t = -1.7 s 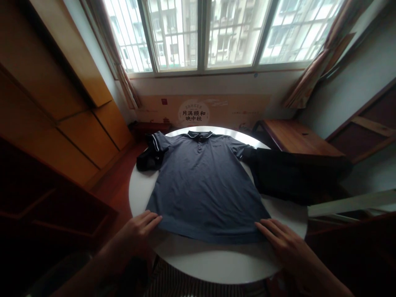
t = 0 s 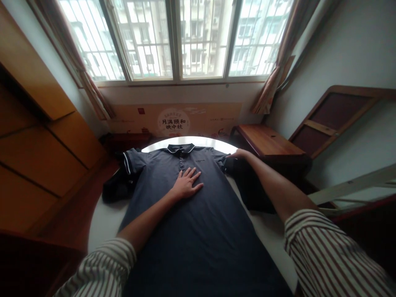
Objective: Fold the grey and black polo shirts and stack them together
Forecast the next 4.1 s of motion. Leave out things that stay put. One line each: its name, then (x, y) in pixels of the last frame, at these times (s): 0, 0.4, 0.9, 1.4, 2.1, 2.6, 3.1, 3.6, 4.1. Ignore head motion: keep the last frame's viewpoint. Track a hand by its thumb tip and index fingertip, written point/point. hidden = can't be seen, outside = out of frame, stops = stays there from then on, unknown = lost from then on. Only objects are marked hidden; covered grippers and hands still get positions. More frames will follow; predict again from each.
right hand: (227, 154)/(229, 153) (227, 136)/(226, 135) (218, 145)/(222, 144) (209, 155)/(209, 149) (211, 150)/(211, 146) (211, 149)/(213, 147) unknown

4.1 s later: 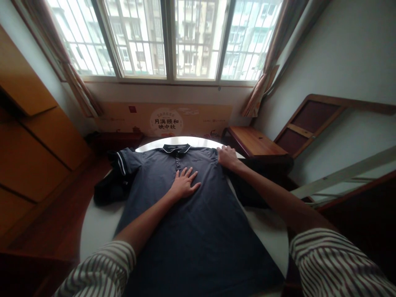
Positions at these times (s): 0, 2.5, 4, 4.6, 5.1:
grey polo shirt: (187, 210) (188, 209) (180, 213) (185, 218) (185, 212)
left hand: (200, 184)/(198, 172) (191, 190)/(191, 187) (127, 156)/(122, 155) (166, 160)/(169, 157) (191, 175)/(188, 165)
right hand: (218, 155)/(218, 153) (237, 220)/(237, 216) (150, 235)/(148, 210) (151, 282)/(141, 242) (205, 155)/(205, 155)

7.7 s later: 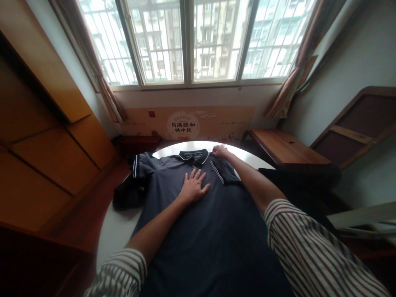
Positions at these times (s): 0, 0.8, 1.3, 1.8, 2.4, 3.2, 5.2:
grey polo shirt: (199, 217) (200, 219) (199, 230) (200, 227) (200, 227) (200, 230) (201, 240)
left hand: (210, 185)/(206, 173) (210, 185)/(206, 173) (186, 171)/(190, 166) (143, 165)/(138, 164) (166, 162)/(163, 161) (159, 192)/(157, 190) outside
right hand: (211, 154)/(212, 151) (205, 162)/(207, 157) (192, 270)/(184, 249) (190, 290)/(178, 257) (192, 290)/(179, 257) outside/(178, 257) outside

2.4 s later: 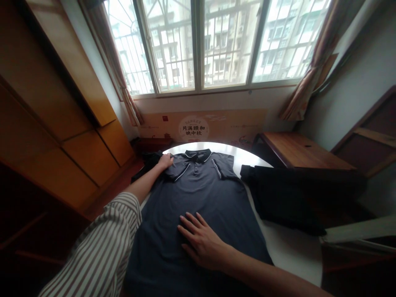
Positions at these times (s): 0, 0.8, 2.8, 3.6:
grey polo shirt: (197, 211) (195, 211) (196, 220) (203, 223)
left hand: (173, 158)/(171, 157) (165, 181)/(164, 180) (123, 264)/(117, 280) (143, 233)/(144, 242)
right hand: (183, 249)/(176, 227) (181, 253)/(176, 227) outside/(257, 294) (146, 270)/(138, 254)

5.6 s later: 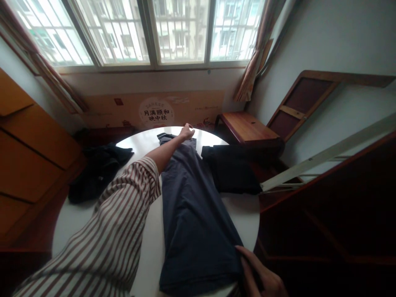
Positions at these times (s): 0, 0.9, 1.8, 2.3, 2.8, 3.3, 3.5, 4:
grey polo shirt: (193, 206) (192, 205) (189, 202) (180, 197) (178, 207) stops
left hand: (193, 132)/(192, 129) (169, 290)/(164, 296) (164, 139)/(161, 143) (161, 135)/(160, 133) (177, 148)/(180, 144) (189, 146)/(191, 144) (192, 150)/(194, 146) outside/(158, 282)
right hand: (245, 265)/(235, 248) (242, 263)/(233, 247) (168, 251)/(168, 248) (152, 263)/(155, 258) (213, 229)/(223, 235) (221, 243)/(221, 253) (220, 250)/(221, 238) (226, 280)/(214, 265)

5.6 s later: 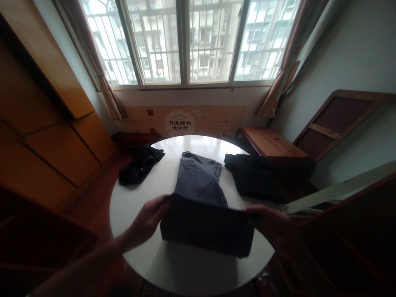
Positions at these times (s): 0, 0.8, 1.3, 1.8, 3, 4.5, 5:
grey polo shirt: (204, 205) (199, 181) (199, 181) (199, 181) (199, 181) (198, 194) (197, 225)
left hand: (168, 205)/(173, 208) (182, 155)/(181, 153) (194, 161)/(197, 157) (198, 165)/(201, 159) (175, 202)/(184, 199) (180, 177)/(179, 181) (162, 246)/(164, 248)

